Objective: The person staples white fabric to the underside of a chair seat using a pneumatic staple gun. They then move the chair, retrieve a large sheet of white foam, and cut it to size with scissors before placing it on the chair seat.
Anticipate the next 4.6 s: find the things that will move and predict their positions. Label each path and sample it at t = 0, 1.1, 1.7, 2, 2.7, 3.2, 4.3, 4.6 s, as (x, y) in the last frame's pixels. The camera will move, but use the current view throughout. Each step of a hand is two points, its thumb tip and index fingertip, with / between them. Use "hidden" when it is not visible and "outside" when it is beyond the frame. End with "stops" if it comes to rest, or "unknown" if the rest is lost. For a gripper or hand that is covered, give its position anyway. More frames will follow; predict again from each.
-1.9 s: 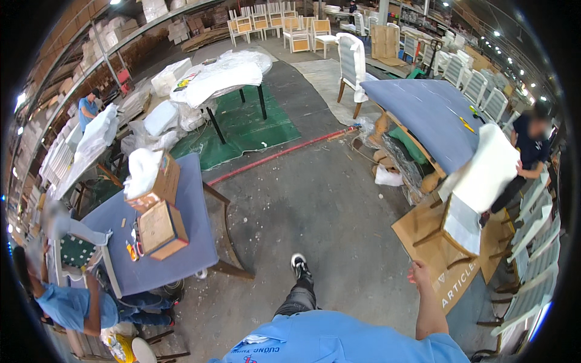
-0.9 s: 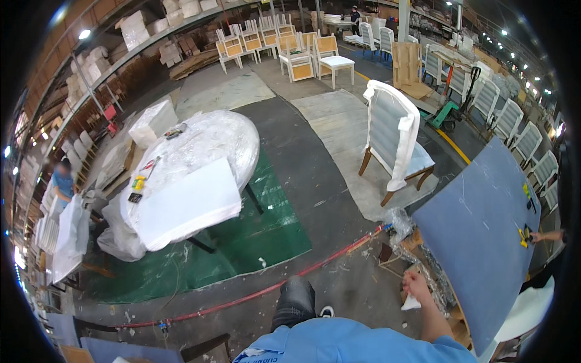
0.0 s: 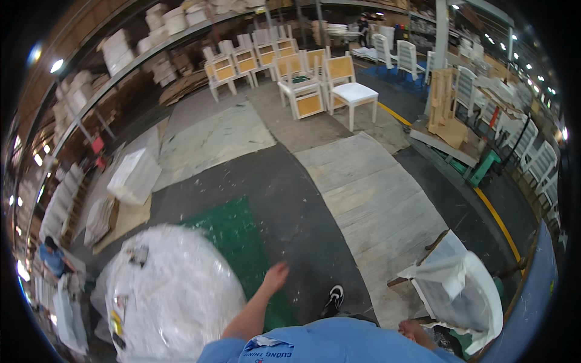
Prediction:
white chair with cane back: (350, 89) (350, 89) (350, 89) (350, 89) (347, 89) (353, 83) (297, 85) (265, 86)
left hand: (291, 271)/(288, 267) (318, 112)/(316, 116) (319, 108)/(318, 114) (322, 84)/(320, 87) (376, 100)/(377, 106) (381, 114)/(384, 120) (303, 148)/(307, 152) (293, 154)/(295, 157)
right hand: (398, 325)/(398, 327) (400, 150)/(398, 160) (363, 75)/(364, 80) (349, 66)/(350, 70) (337, 60)/(338, 61) (350, 60)/(350, 59) (290, 58)/(294, 57) (258, 63)/(262, 61)

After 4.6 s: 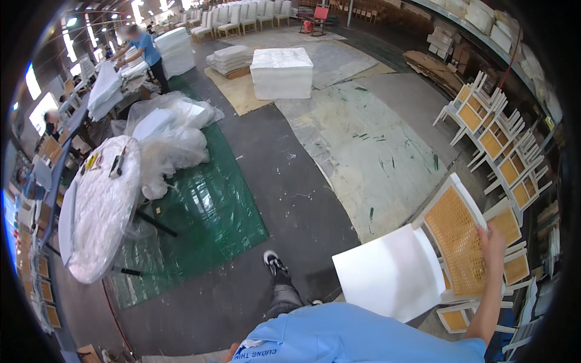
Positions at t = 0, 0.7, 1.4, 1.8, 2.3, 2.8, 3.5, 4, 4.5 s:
white chair with cane back: (418, 263) (353, 99) (347, 96) (345, 100) (323, 71) (323, 71) hidden hidden hidden
left hand: (248, 338)/(249, 338) (224, 167)/(224, 172) (259, 153)/(256, 162) (258, 129)/(253, 136) (243, 25)/(242, 17) (193, 36)/(193, 29) (182, 110)/(182, 116) (190, 108)/(194, 114) (187, 109)/(190, 116)
right hand: (480, 225)/(487, 230) (381, 74)/(391, 78) (374, 71)/(380, 73) (375, 76)/(385, 76) (287, 104)/(288, 104) (268, 101)/(271, 103) (202, 107)/(205, 108) (198, 112)/(201, 111) (195, 113)/(199, 113)

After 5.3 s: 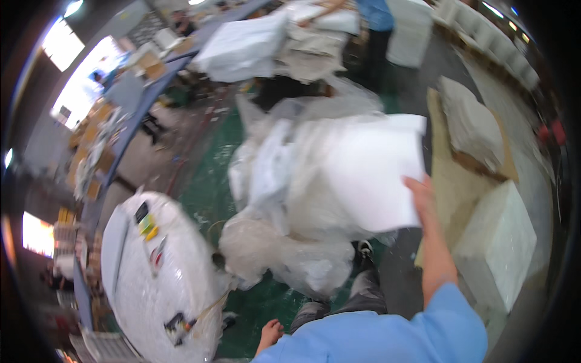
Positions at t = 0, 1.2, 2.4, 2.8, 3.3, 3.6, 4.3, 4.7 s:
white foam sheet: (374, 171) outside outside (274, 346) (250, 349) (258, 344) (292, 345) (259, 342)
left hand: (280, 323)/(280, 320) outside (153, 320)/(145, 310) (148, 304)/(144, 292) (132, 324)/(128, 314) (154, 337)/(155, 327) (220, 357)/(227, 352) (137, 303)/(144, 294)
right hand: (407, 181)/(407, 172) outside unknown

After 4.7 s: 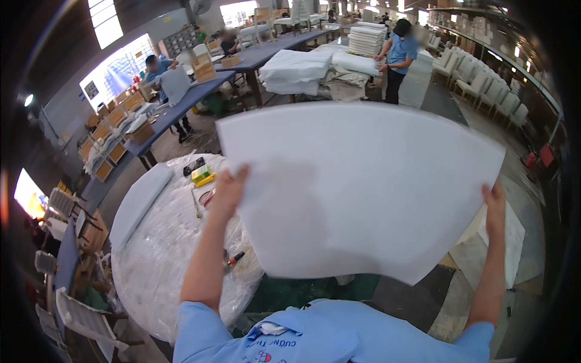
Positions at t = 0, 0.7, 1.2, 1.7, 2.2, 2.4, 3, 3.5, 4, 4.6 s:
white foam sheet: (354, 191) (362, 169) (399, 254) (439, 357) outside outside outside outside outside outside
left hand: (246, 166)/(248, 168) (270, 191)/(272, 189) (340, 237)/(340, 230) (418, 318)/(421, 313) outside outside/(461, 360) (497, 352)/(496, 348) (485, 352)/(483, 348) (480, 348)/(480, 342) (471, 350)/(479, 343)
right hand: (481, 193)/(482, 181) (454, 160)/(449, 159) (433, 307)/(435, 304) outside outside unknown

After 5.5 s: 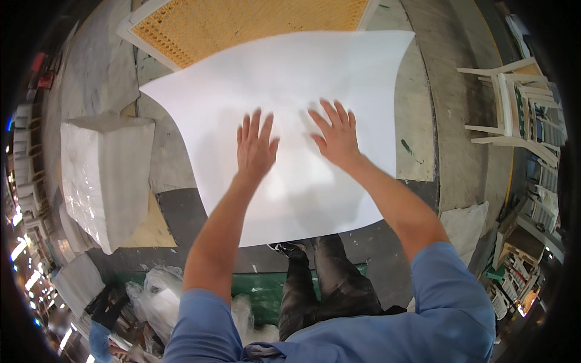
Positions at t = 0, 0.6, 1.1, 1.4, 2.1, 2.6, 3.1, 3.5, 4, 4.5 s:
white foam sheet: (290, 136) (285, 144) (286, 153) (282, 160) (291, 160) (284, 170) (284, 170) (284, 170) hidden hidden
left hand: (276, 139)/(272, 114) (267, 88)/(258, 66) (265, 94)/(255, 79) (243, 172)/(224, 162) (244, 210)/(225, 198) (296, 275)/(286, 266) (329, 337)/(325, 331) (330, 354)/(333, 348) (312, 356)/(317, 349) outside
right hand: (315, 135)/(311, 112) (279, 76)/(288, 70) (280, 65)/(283, 52) (320, 116)/(317, 95) (353, 178)/(363, 154) (342, 215)/(324, 187) (312, 226)/(300, 202) (271, 292)/(256, 281) (198, 330)/(192, 325) (225, 355)/(221, 351)

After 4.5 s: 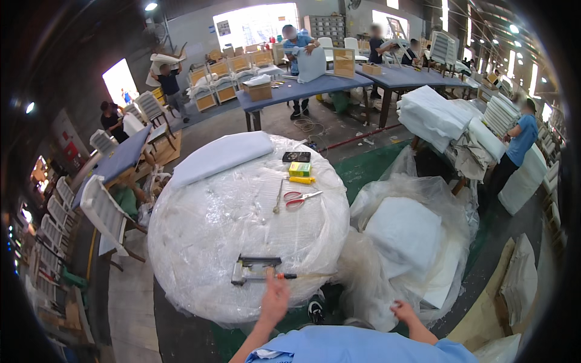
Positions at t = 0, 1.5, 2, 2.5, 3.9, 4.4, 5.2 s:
fluffy white batting sheet: (404, 231) (404, 231) (403, 237) (406, 232) (390, 179) (383, 202) (384, 205)
left hand: (281, 295)/(265, 278) (337, 236)/(332, 214) (341, 237)/(336, 214) (340, 238)/(332, 216) (394, 121)/(389, 120) (380, 140)/(376, 141) (374, 142)/(372, 144)
right hand: (389, 312)/(394, 305) (424, 260)/(426, 264) (426, 261)/(431, 265) (413, 246)/(415, 252) (435, 158)/(430, 157) (385, 267)/(378, 267) (430, 252)/(426, 255)

